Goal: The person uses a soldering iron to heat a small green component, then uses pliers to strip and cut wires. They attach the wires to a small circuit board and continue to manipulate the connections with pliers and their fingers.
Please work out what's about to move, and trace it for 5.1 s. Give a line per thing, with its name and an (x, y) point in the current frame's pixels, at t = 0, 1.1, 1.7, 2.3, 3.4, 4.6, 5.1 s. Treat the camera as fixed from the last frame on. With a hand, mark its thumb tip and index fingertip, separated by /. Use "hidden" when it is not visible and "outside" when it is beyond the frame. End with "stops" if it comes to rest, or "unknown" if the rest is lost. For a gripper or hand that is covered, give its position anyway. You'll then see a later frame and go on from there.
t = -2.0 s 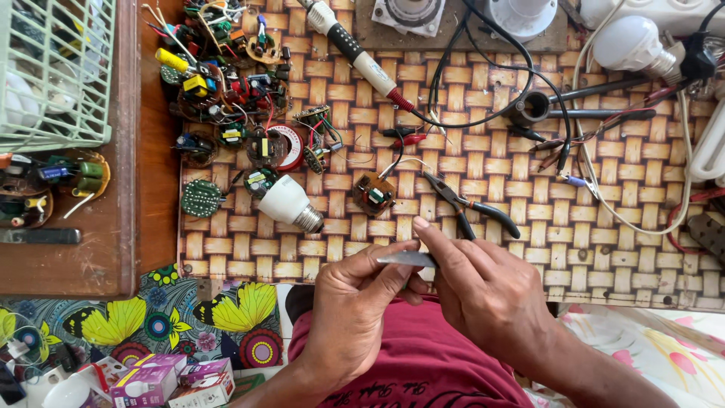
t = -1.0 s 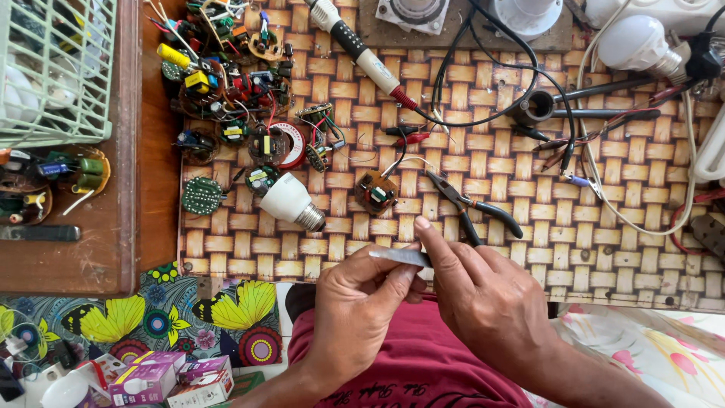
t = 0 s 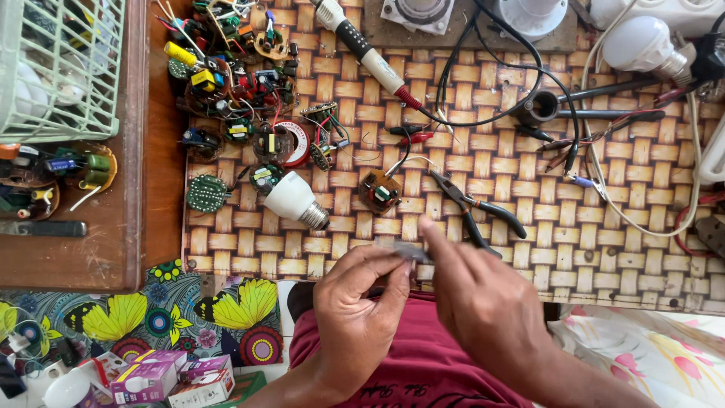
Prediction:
wooden-handled knife: (417, 254) (425, 260) (435, 270) (436, 277) (427, 275) (429, 243) (516, 179)
small green capacitor with two leads: (376, 291) hidden (417, 271) (419, 280) (408, 276) (403, 279) (393, 263)
left hand: (405, 265)/(410, 258) (416, 275)/(420, 265) (415, 280)/(419, 261) (417, 285)/(428, 270) (403, 283)/(412, 265) (408, 283)/(414, 269) (397, 269)/(402, 256)
right hand: (437, 258)/(425, 220) (446, 258)/(428, 225) (430, 283)/(412, 242) (434, 294)/(412, 256) (425, 289)/(409, 249) (441, 255)/(428, 217) (469, 220)/(485, 196)

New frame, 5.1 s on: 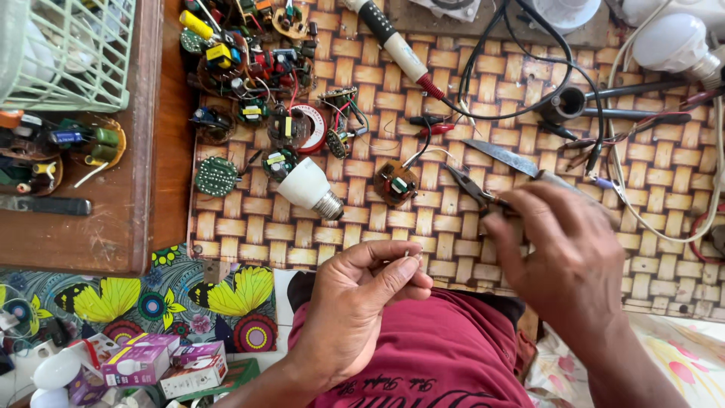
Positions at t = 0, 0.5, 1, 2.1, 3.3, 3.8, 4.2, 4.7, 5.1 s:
wooden-handled knife: (542, 176) (542, 176) (542, 176) (542, 176) (542, 176) (538, 170) (537, 163) (440, 243) (438, 252)
black-handled needle-nose pliers: (485, 201) (508, 219) (484, 259) (450, 264) (477, 265) (483, 224) stops
small green capacitor with two leads: (408, 256) (408, 253) (406, 250) (403, 241) (409, 257) (414, 244) (416, 243) (424, 251) (420, 249)
left hand: (412, 263)/(417, 250) (412, 261)/(421, 248) (414, 257)/(413, 246) (405, 249)/(406, 245) (421, 269)/(420, 256) (424, 255)/(424, 234) (430, 251)/(430, 232) (438, 259)/(436, 246) (437, 260)/(438, 243)
right hand: (488, 216)/(506, 192) (505, 228)/(520, 221) (468, 268)/(484, 269) (438, 274)/(460, 282) (463, 275)/(474, 275) (529, 174)/(542, 151) (536, 168)/(531, 158) (456, 253)/(457, 228) (454, 260)/(457, 238)

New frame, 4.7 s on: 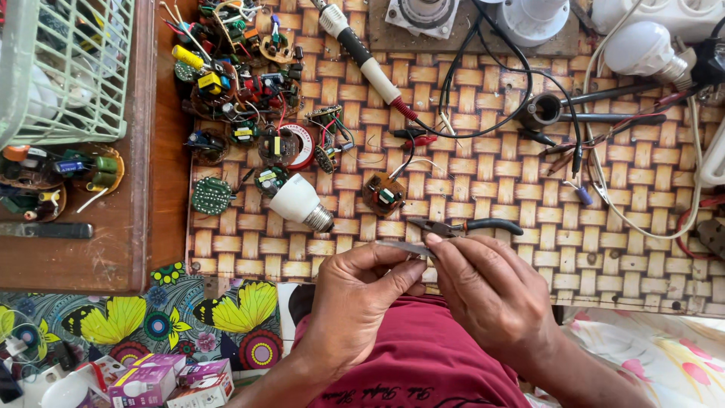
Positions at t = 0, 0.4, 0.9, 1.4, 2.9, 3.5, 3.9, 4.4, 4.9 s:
wooden-handled knife: (421, 250) (420, 260) (440, 235) (495, 179) (510, 193) stops
small green capacitor with two leads: (410, 260) (406, 258) (401, 256) (401, 259) (455, 227) (462, 231) (445, 234) (449, 243) (451, 246)
round brown circuit board with black and white wires: (384, 196) (384, 196) (384, 196) (384, 196) (388, 191) (413, 219) (401, 232) (402, 245) (398, 247)
left hand: (423, 266)/(422, 254) (422, 268)/(423, 252) (415, 263)/(413, 244) (414, 268)/(415, 250) (402, 204)/(389, 187) (432, 240)/(428, 224) (416, 250)/(391, 203) (413, 265)/(392, 223) (409, 267)/(386, 225)
right hand: (437, 260)/(436, 236) (435, 267)/(437, 245) (445, 253)/(443, 237) (495, 184)/(499, 171) (457, 236)/(466, 220) (461, 243)/(464, 225) (444, 246)/(450, 226) (450, 250)/(451, 236) (446, 253)/(450, 231)

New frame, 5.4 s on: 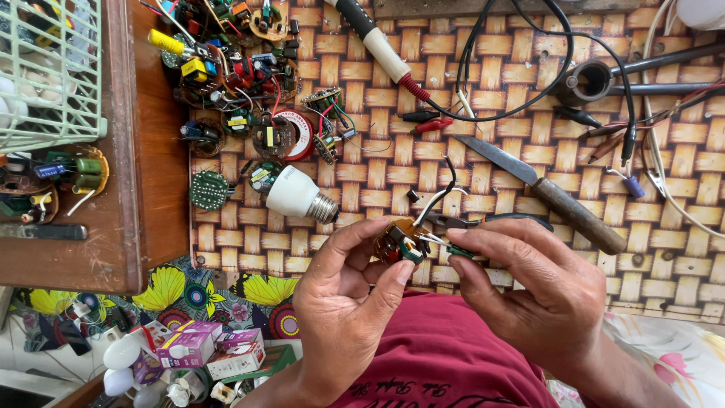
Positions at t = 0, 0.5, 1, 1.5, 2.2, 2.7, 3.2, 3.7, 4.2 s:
small green capacitor with two leads: (460, 250) (466, 255) (466, 261) (475, 267) (496, 260) (486, 256) (484, 257) (482, 286) (474, 303)
round brown circuit board with black and white wires: (403, 243) (403, 243) (406, 245) (407, 247) (408, 266) (406, 265) (401, 269) (406, 277) (407, 279)
left hand: (407, 269)/(383, 225) (402, 270)/(381, 226) (403, 271)/(384, 229) (405, 275)/(383, 229) (409, 305)/(413, 297) (406, 314)/(413, 298) (398, 322)/(408, 302) (410, 306)/(384, 280) (406, 305)/(382, 264)
right hand: (451, 257)/(459, 234) (460, 261)/(468, 238) (460, 266)/(467, 246) (470, 274)/(483, 251) (492, 267)/(504, 252) (487, 263)/(495, 246) (482, 263)/(490, 246) (478, 295)/(488, 270) (470, 301)/(489, 288)

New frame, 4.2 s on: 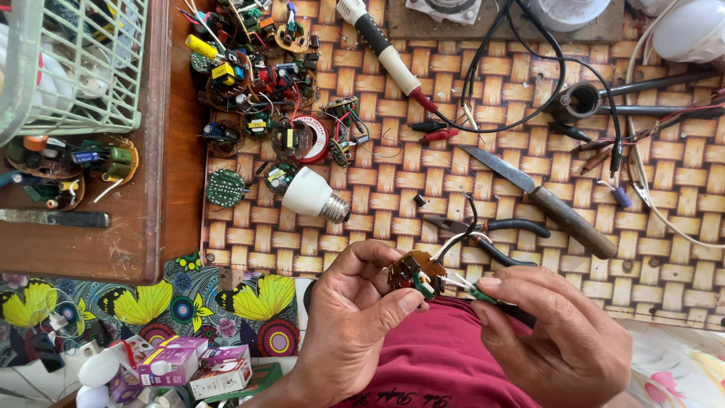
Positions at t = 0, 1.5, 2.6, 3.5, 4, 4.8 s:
small green capacitor with two leads: (483, 296) (480, 295) (483, 291) (467, 292) stops
right hand: (478, 295)/(497, 281) (474, 299)/(485, 281) (478, 295)/(491, 276) (461, 294)/(472, 277) (455, 297)/(466, 282) (453, 299)/(468, 279)

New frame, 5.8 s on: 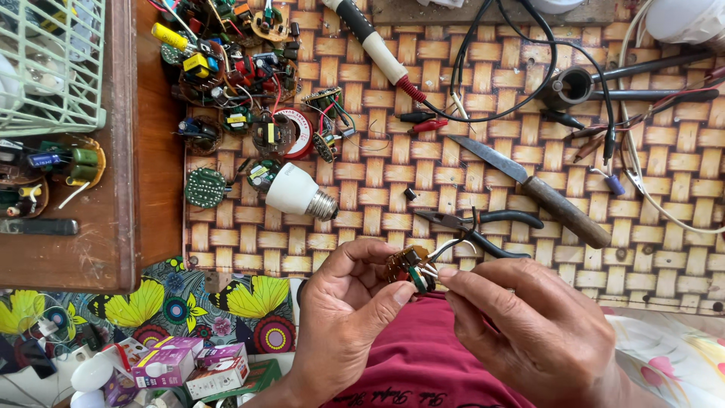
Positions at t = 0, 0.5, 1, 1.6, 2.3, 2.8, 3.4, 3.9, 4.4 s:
small green capacitor with two leads: (446, 283) (449, 284) (457, 285) (470, 284) (492, 290) (499, 267) (490, 253) (490, 249) (494, 265)
round brown circuit board with black and white wires: (411, 270) (416, 271) (419, 269) (417, 271) (414, 279) (428, 281) (415, 256) (421, 240) (428, 246)
left hand: (409, 290)/(393, 250) (413, 293)/(400, 256) (414, 290)/(404, 255) (410, 294)/(395, 257) (409, 302)/(394, 284) (428, 323)/(435, 310) (420, 292)/(424, 281) (426, 276)/(428, 264) (424, 269)/(408, 238)
right hand: (450, 293)/(451, 274) (453, 291)/(453, 275) (456, 289)/(459, 272) (471, 291)/(474, 276) (483, 291)/(493, 276) (498, 271)/(507, 252) (486, 254)/(492, 238) (487, 253)/(489, 236) (489, 267)/(493, 249)

